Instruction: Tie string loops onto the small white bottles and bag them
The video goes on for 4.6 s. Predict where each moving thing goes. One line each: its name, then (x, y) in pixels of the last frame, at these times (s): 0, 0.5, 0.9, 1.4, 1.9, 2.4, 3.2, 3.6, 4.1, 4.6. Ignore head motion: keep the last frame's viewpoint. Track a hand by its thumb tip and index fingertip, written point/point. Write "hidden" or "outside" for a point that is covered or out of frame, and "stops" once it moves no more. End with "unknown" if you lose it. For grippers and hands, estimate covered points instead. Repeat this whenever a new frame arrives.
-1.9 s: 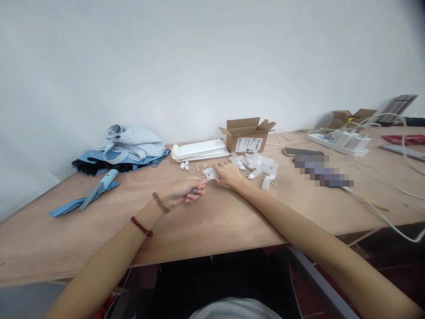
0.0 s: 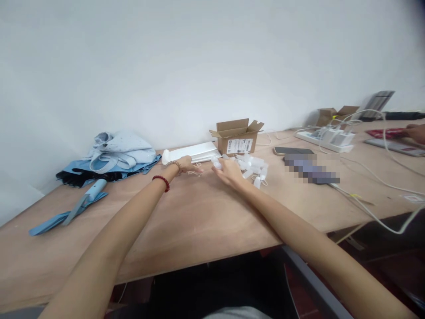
handful of uncapped translucent bottles: hidden hidden hidden hidden (227, 163) (227, 163) (234, 160) (233, 160) (212, 168) (209, 166)
left hand: (200, 172)/(192, 169) (195, 169)/(193, 164) (212, 159)/(212, 163) (208, 156)/(216, 162) (228, 179)/(216, 159) (222, 164)/(217, 155) (228, 161)/(232, 158) (228, 156)/(231, 157) (200, 178)/(208, 170) (202, 180)/(202, 180)
right hand: (214, 167)/(217, 168) (216, 165)/(219, 169) (227, 153)/(226, 158) (216, 172)/(208, 163) (233, 154)/(231, 150) (245, 151)/(240, 149) (244, 153)/(240, 146) (248, 154)/(240, 153) (257, 185)/(264, 192) (249, 176)/(244, 176)

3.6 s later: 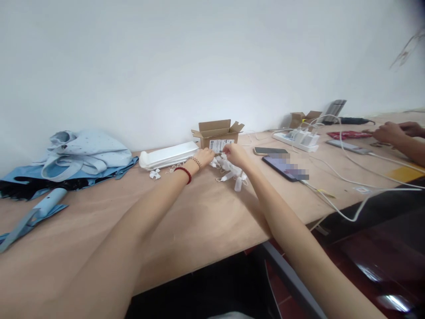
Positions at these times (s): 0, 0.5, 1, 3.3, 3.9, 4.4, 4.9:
handful of uncapped translucent bottles: (215, 161) (194, 170) (190, 169) (190, 169) (190, 169) hidden hidden
bunch of small white bottles: hidden hidden (222, 178) (178, 190) (180, 186) (186, 179) (185, 181)
left hand: (210, 157)/(213, 158) (181, 182)/(190, 173) (183, 184)/(182, 184) (186, 200)/(185, 186) (187, 191)/(189, 192) (175, 185)/(175, 186) (178, 188)/(178, 196)
right hand: (229, 155)/(222, 154) (238, 186)/(245, 192) (231, 177)/(226, 177) (174, 206)/(175, 190) (176, 196)/(179, 190) (187, 182)/(183, 175) (192, 178)/(183, 175)

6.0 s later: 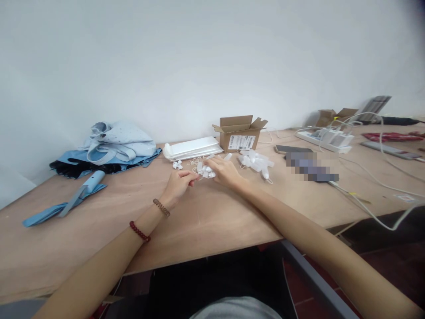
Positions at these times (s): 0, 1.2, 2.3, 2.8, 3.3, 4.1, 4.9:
right hand: (213, 171)/(204, 165) (215, 172)/(206, 167) (212, 171)/(205, 168) (205, 172)/(202, 170) (212, 168)/(207, 165) (212, 176)/(210, 171) (208, 176)/(202, 170)

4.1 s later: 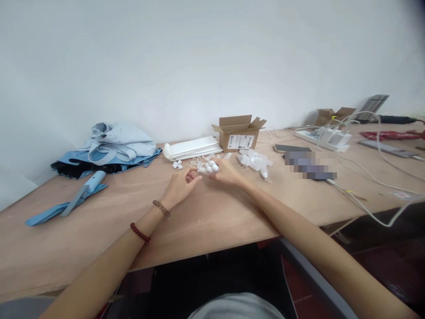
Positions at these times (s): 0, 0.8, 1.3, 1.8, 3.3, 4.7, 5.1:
bunch of small white bottles: (209, 167) (204, 173) (205, 172) (207, 172) (206, 173) (205, 176) (205, 176)
left hand: (200, 177)/(199, 172) (196, 173)/(197, 185) (197, 174)/(198, 176) (199, 177)/(196, 185) (203, 177)/(201, 176) (202, 176)/(195, 187) (202, 177)/(195, 187)
right hand: (212, 176)/(210, 171) (208, 175)/(202, 169) (211, 178)/(203, 171) (210, 179)/(203, 172) (206, 180)/(204, 173) (208, 183)/(204, 175) (208, 184)/(204, 175)

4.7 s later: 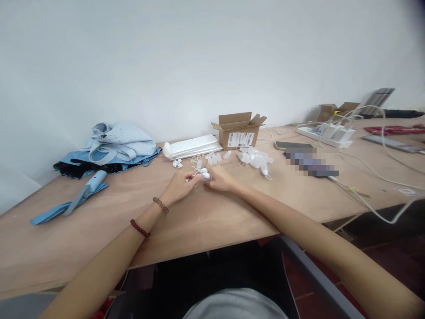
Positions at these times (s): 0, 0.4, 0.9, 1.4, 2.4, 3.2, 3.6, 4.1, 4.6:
handful of white bottle caps: (187, 181) (186, 180) (185, 179) hidden hidden hidden (181, 175) (181, 176) (173, 176)
left hand: (201, 175)/(195, 186) (201, 175)/(195, 185) (201, 175)/(194, 185) (199, 174)/(193, 184) (199, 177)/(198, 184) (195, 175)/(189, 184) (194, 176)/(194, 175) (195, 175)/(193, 180) (185, 162)/(182, 170)
right hand: (208, 181)/(204, 173) (208, 182)/(203, 173) (207, 182)/(204, 174) (204, 183)/(202, 175) (203, 190)/(196, 176) (204, 188)/(203, 182) (203, 187)/(202, 182) (202, 188)/(202, 183) (207, 182)/(204, 174)

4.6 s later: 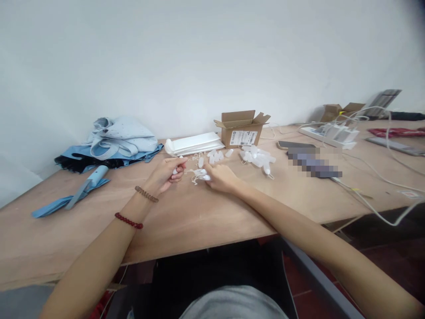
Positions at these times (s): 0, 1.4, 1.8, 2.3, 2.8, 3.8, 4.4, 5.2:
handful of white bottle caps: (175, 172) (183, 172) (183, 172) (184, 173) (170, 171) hidden hidden hidden
left hand: (187, 159)/(184, 167) (200, 173)/(196, 172) (200, 171)/(195, 174) (202, 172)/(196, 176) (177, 154)/(176, 164) (205, 181)/(205, 179) (205, 172)/(203, 182) (209, 173)/(204, 181)

